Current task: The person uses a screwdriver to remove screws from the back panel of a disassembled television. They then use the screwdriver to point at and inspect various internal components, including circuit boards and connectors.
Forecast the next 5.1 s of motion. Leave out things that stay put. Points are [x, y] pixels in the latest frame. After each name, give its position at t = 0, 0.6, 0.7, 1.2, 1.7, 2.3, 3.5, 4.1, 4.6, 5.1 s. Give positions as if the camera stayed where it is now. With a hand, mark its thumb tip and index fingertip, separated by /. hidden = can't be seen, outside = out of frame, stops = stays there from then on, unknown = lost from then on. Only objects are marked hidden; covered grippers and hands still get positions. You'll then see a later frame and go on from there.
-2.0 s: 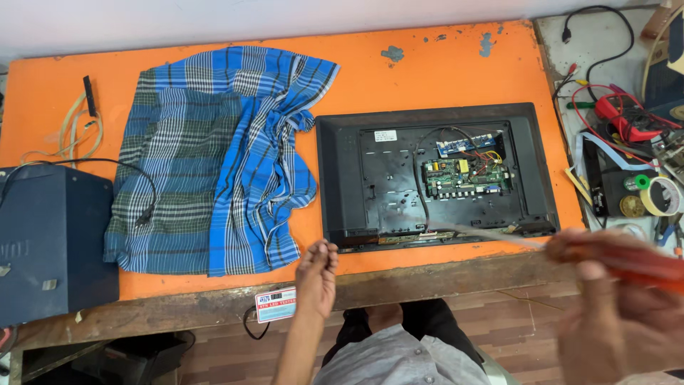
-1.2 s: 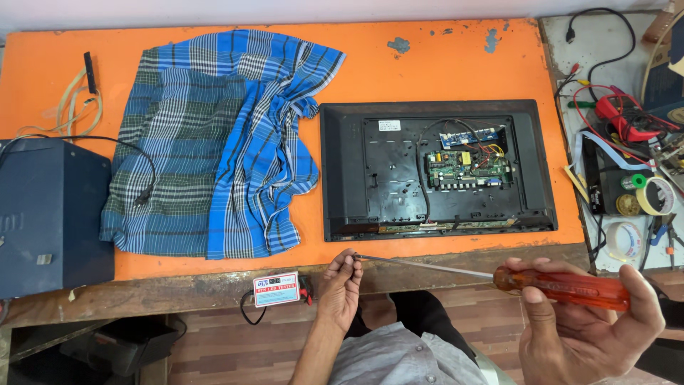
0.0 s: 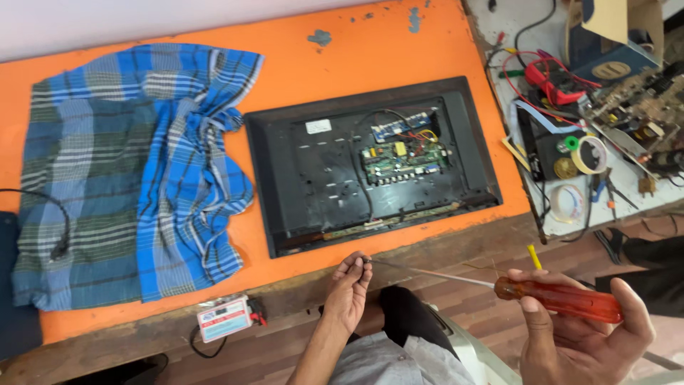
long screwdriver with red-orange handle: [511, 289] [562, 272] [567, 268] [526, 255] [512, 246] [499, 242] [454, 214] [449, 158] [441, 202] [437, 206]
left hand: [359, 262]/[360, 256] [395, 248]/[399, 244] [399, 247]/[404, 246] [386, 240]/[380, 236] [393, 240]/[383, 231] [395, 240]/[386, 230] [403, 251]/[382, 225] [404, 244]/[382, 217] [402, 239]/[381, 211] [402, 240]/[381, 211]
right hand: [532, 293]/[606, 284] [583, 278]/[658, 273] [588, 273]/[662, 268] [544, 258]/[610, 253] [528, 248]/[588, 243] [507, 248]/[562, 239] [455, 215]/[466, 176] [459, 149]/[452, 143] [438, 186]/[456, 170] [431, 194]/[446, 175]

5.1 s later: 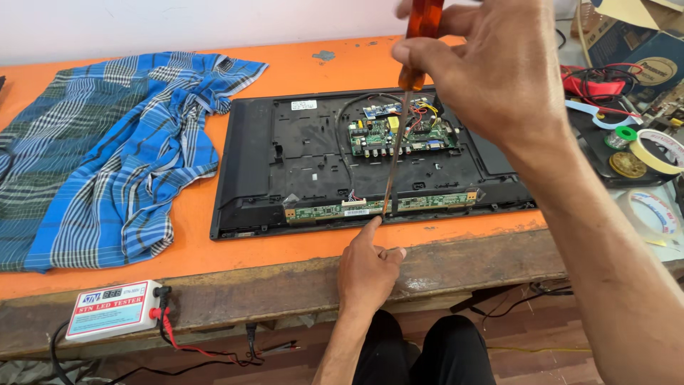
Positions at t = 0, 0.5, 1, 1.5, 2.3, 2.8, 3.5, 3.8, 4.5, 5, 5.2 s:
long screwdriver with red-orange handle: [411, 79] [402, 80] [402, 81] [409, 83] [410, 85] [450, 57] [411, 100] [360, 106] [304, 111] [338, 99] [326, 106]
left hand: [401, 254]/[375, 218] [401, 254]/[375, 218] [401, 253]/[376, 218] [400, 251]/[375, 219] [376, 235]/[368, 220] [337, 266]/[341, 227] [260, 261]/[267, 249] [248, 255]/[262, 250] [248, 250]/[261, 241] [253, 248]/[266, 241] [249, 247]/[267, 238]
right hand: [397, 43]/[412, 1] [396, 55]/[414, 10] [404, 53]/[415, 2] [403, 50]/[416, 9] [411, 54]/outside [465, 17]/[457, 14] [426, 61]/[446, 2] [394, 81]/[412, 13] [318, 80]/[340, 7] [344, 61]/[366, 1] [332, 72]/[355, 15]

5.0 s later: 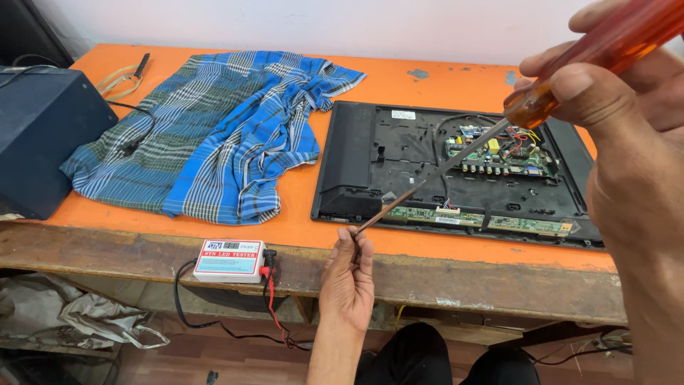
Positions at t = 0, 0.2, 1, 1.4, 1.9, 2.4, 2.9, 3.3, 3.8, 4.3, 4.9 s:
long screwdriver with red-orange handle: [526, 107] [519, 111] [446, 112] [435, 112] [444, 108] [479, 107] [508, 109] [512, 119] [470, 127] [627, 55] [602, 68]
left hand: [341, 234]/[352, 231] [339, 233]/[353, 228] [350, 251]/[362, 198] [349, 248]/[359, 197] [355, 231]/[350, 203] [360, 217]/[359, 217] [354, 217]/[354, 215] stops
right hand: [562, 75]/[576, 30] [547, 83]/[571, 41] [459, 84]/[519, 21] [447, 86]/[500, 24] [459, 78]/[520, 19] [505, 81]/[585, 16] [544, 97]/[620, 32] [538, 95]/[638, 25] [481, 102]/[565, 29] [658, 40]/outside [645, 38]/[665, 14]

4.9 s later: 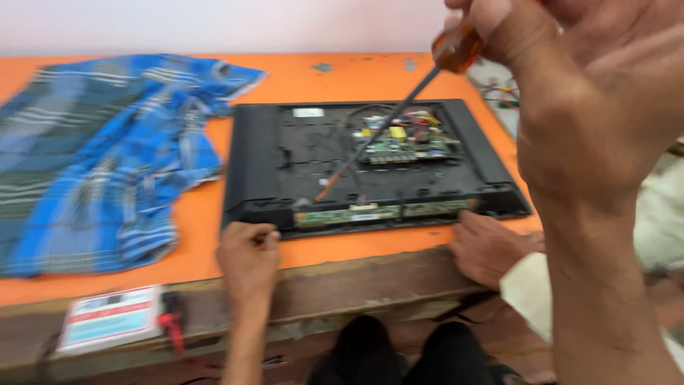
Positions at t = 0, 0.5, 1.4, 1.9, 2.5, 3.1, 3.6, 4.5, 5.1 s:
long screwdriver with red-orange handle: [452, 51] [318, 117] [313, 116] [301, 120] [295, 108] [261, 103] [256, 66] [184, 84] [189, 140]
left hand: [274, 233]/[270, 229] [272, 235]/[270, 230] [274, 237]/[272, 231] [273, 237]/[273, 232] [273, 237]/[272, 231] [274, 243]/[268, 232] [270, 246]/[266, 232] [240, 149]/[231, 131] [258, 123]/[250, 107]
right hand: [483, 18]/outside [328, 90]/[374, 9] [321, 82]/[349, 17] [317, 90]/[336, 26] [302, 75]/[310, 24] [246, 69]/[257, 14] [234, 84]/outside [435, 239]/[432, 216] [450, 262]/[454, 243]

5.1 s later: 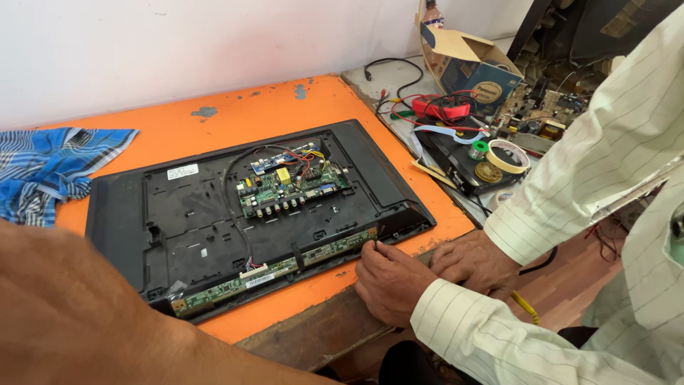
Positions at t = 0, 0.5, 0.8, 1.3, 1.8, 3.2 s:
long screwdriver with red-orange handle: outside [8, 301] [24, 317] [66, 323] [110, 330] outside
left hand: [86, 216]/[66, 202] [97, 229]/[82, 221] [120, 283]/[109, 281] [376, 251]/[371, 253] [282, 257]/[273, 255] [153, 335]/[144, 307]
right hand: [373, 293]/[373, 272] [372, 295]/[373, 270] [371, 297]/[375, 277] [415, 257]/[404, 237] [374, 296]/[377, 279] outside

